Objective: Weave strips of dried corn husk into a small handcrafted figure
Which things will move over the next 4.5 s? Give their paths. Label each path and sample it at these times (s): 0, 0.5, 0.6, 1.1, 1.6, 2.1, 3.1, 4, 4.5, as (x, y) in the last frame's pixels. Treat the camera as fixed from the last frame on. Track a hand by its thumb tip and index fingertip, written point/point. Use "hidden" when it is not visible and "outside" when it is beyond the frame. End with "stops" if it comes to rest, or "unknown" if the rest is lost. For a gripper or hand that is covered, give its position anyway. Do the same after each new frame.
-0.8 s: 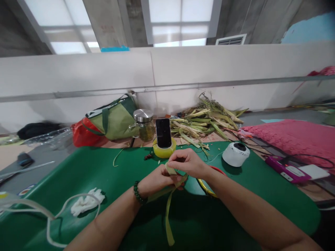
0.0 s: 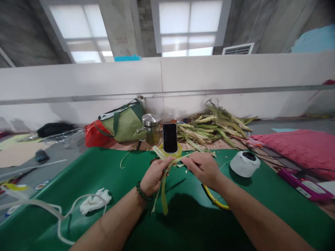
woven corn husk strips: (167, 166) (166, 165) (167, 167) (167, 164) (168, 164) (179, 172) (170, 168) (175, 168) (180, 173)
left hand: (176, 155)/(178, 160) (173, 154)/(174, 159) (172, 153)/(174, 157) (168, 151)/(171, 152) (169, 152)/(172, 156) (190, 179)/(190, 181) (179, 163)/(179, 168) (187, 176)/(186, 178) (192, 182)/(190, 189)
right hand: (182, 158)/(193, 171) (169, 170)/(182, 179) (167, 176)/(174, 182) (175, 177)/(178, 182) (180, 173)/(190, 180) (178, 164)/(182, 169) (187, 173)/(194, 176) (174, 167)/(180, 172) (178, 166)/(185, 170)

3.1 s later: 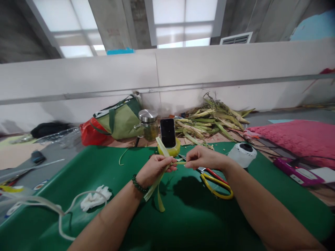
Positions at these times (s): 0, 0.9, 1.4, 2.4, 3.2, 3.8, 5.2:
woven corn husk strips: (169, 163) (173, 162) (178, 167) (173, 162) (170, 161) (171, 160) (166, 160)
left hand: (177, 157)/(177, 163) (185, 170)/(184, 172) (190, 175)/(188, 182) (180, 158)/(180, 164) (176, 156)/(175, 158) (177, 154)/(174, 158) (177, 159)/(173, 156)
right hand: (185, 167)/(192, 169) (172, 162)/(178, 166) (176, 161)/(184, 164) (174, 160)/(178, 163) (171, 166)/(174, 168) (178, 164)/(182, 168) (173, 161)/(177, 166)

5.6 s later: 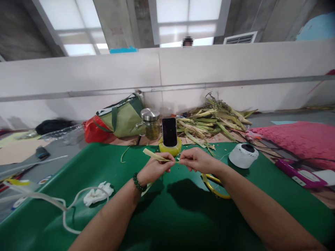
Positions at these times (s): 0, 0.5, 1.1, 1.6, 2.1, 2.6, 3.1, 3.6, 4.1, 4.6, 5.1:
woven corn husk strips: (165, 160) (167, 159) (173, 158) (173, 159) (170, 160) (171, 160) (168, 157) (173, 160) (173, 163) (169, 161) (170, 161)
left hand: (177, 162)/(174, 163) (175, 159)/(174, 152) (175, 161)/(175, 165) (178, 160)/(171, 159) (176, 159)/(174, 158) (178, 161)/(176, 159) (175, 158)/(169, 155) (179, 162)/(177, 156) (178, 162)/(180, 159) (178, 158)/(175, 156) (181, 162)/(178, 164)
right hand: (179, 162)/(185, 167) (181, 146)/(182, 162) (178, 155)/(177, 153) (178, 154)/(178, 153) (182, 150)/(187, 145) (182, 147)/(183, 152) (195, 131)/(184, 142) (178, 152)/(179, 154) (179, 152)/(180, 154) (178, 154)/(178, 152) (176, 151)/(178, 152)

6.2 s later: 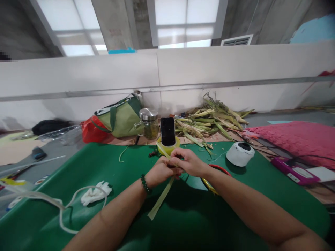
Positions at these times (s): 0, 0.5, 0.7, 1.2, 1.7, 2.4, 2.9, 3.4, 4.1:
woven corn husk strips: (171, 166) (171, 168) (171, 168) (172, 168) (171, 169) (170, 160) (168, 162) (178, 160) (178, 163)
left hand: (186, 173)/(182, 172) (189, 177)/(184, 175) (190, 177)/(183, 175) (188, 179)/(184, 176) (186, 180)/(183, 177) (177, 156)/(178, 160) (174, 165)/(176, 168) (176, 166)/(184, 163) (184, 165)/(181, 169)
right hand: (169, 159)/(174, 163) (170, 162)/(173, 167) (170, 162)/(173, 167) (170, 161)/(172, 165) (169, 162)/(172, 166) (178, 160)/(182, 162) (180, 160)/(185, 163) (183, 142)/(186, 152) (177, 149)/(179, 153)

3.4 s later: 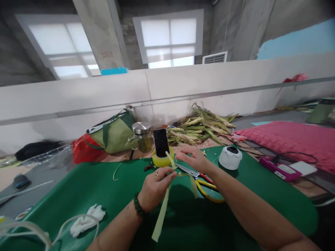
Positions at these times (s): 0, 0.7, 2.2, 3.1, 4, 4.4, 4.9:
woven corn husk strips: (172, 172) (172, 175) (170, 175) (162, 165) (163, 163) (162, 168) (160, 161)
left hand: (170, 178)/(178, 174) (178, 176)/(176, 180) (178, 176)/(175, 180) (167, 162)/(166, 162) (165, 164)/(167, 165) (164, 165)/(166, 161) (163, 161)/(162, 156)
right hand: (175, 153)/(179, 162) (170, 161)/(173, 165) (173, 152)/(173, 150) (177, 146)/(175, 158) (165, 157)/(169, 178) (162, 158)/(161, 171) (173, 150)/(175, 151)

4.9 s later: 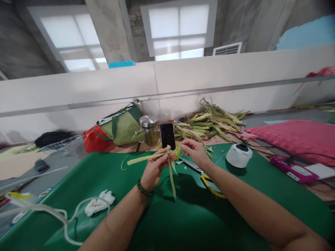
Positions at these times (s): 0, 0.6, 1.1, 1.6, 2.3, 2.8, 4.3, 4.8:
woven corn husk strips: (167, 153) (172, 158) (172, 161) (172, 167) (170, 162) (170, 161) (182, 172) (178, 169)
left hand: (170, 154)/(169, 149) (177, 159)/(174, 154) (174, 163)/(176, 158) (180, 163)/(184, 171) (179, 161)/(174, 161) (177, 157)/(171, 159) (187, 173)/(188, 179) (184, 164)/(180, 173)
right hand: (180, 144)/(182, 145) (174, 156)/(172, 157) (182, 159)/(183, 161) (175, 157)/(175, 159) (176, 161)/(182, 166) (175, 157)/(178, 163) (174, 159)/(185, 169) (175, 162)/(179, 165)

